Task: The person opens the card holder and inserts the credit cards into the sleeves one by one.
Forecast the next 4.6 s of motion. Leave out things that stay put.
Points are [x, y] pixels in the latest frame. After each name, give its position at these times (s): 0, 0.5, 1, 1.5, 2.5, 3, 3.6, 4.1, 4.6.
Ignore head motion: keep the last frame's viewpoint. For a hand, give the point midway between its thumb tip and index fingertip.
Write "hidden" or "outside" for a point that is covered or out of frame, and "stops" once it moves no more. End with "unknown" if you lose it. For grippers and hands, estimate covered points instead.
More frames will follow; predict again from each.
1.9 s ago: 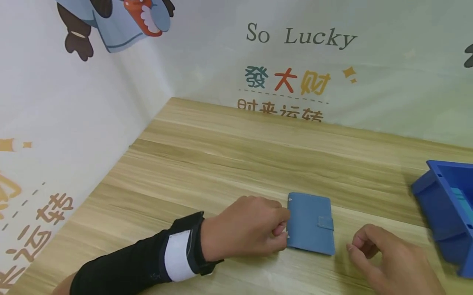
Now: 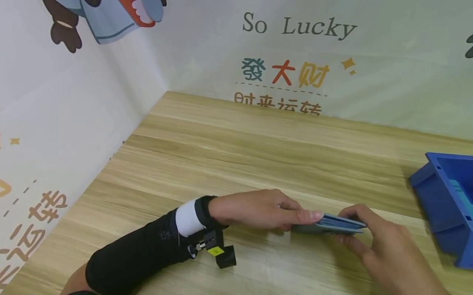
blue card holder: [327, 225] [322, 222] [317, 228] [315, 228] [317, 234] [315, 232] [315, 229] [316, 226] [311, 225]
left hand: [299, 218] [299, 210] [295, 212] [293, 214] [301, 222] [297, 222] [306, 221] [292, 216] [294, 242]
right hand: [324, 224] [322, 206] [318, 207] [315, 210] [309, 223] [326, 218] [350, 226] [359, 226] [355, 228]

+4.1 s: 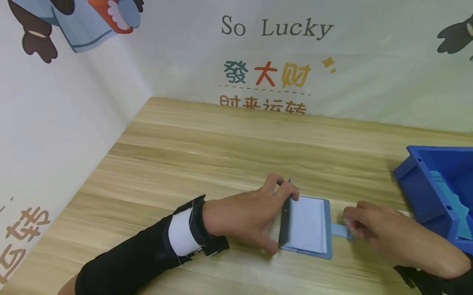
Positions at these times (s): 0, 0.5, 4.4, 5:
teal credit card: hidden hidden [380, 181] [305, 194]
left hand: [278, 218] [282, 243] [293, 227] [282, 193]
right hand: [345, 223] [341, 225] [390, 181] [317, 207]

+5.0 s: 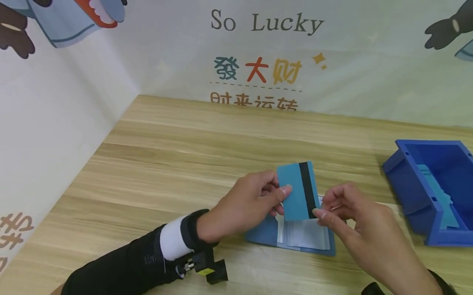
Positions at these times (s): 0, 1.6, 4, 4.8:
blue card holder: [290, 229] [277, 232] [286, 232] [285, 237]
teal credit card: [298, 192] [282, 228] [266, 233] [262, 242]
left hand: [275, 191] [278, 196] [256, 229] [261, 227]
right hand: [310, 205] [311, 234] unknown

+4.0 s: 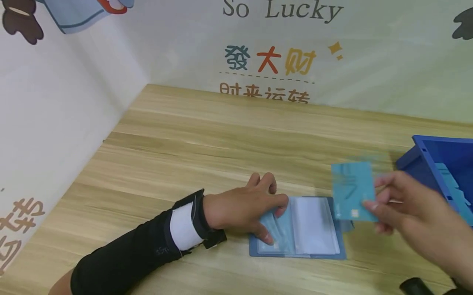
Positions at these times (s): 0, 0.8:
teal credit card: [276, 227] [272, 236]

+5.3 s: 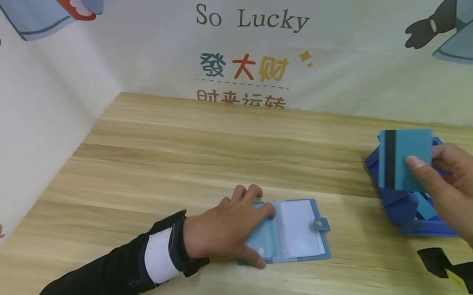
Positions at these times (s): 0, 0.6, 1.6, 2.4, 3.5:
blue card holder: [284, 232] [281, 241] [282, 233] [273, 237] [277, 240]
teal credit card: [262, 235] [240, 246] stops
teal credit card: [405, 160] [297, 211] [265, 227] [267, 231] [264, 240]
left hand: [263, 232] [274, 192] [252, 202] [255, 208] [262, 206]
right hand: [397, 155] [295, 210] [301, 229] [300, 233] [304, 232]

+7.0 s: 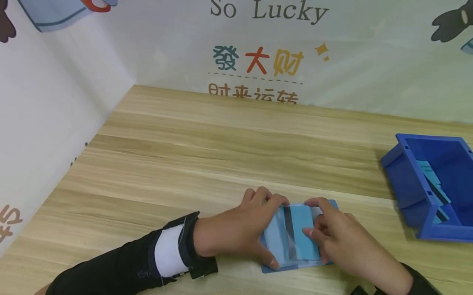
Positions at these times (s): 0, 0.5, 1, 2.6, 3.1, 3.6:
teal credit card: [299, 233] [296, 236] [290, 237] [282, 237] [282, 237] [273, 233]
left hand: [274, 226] [275, 229] [278, 230] [276, 237] [276, 237] [274, 226]

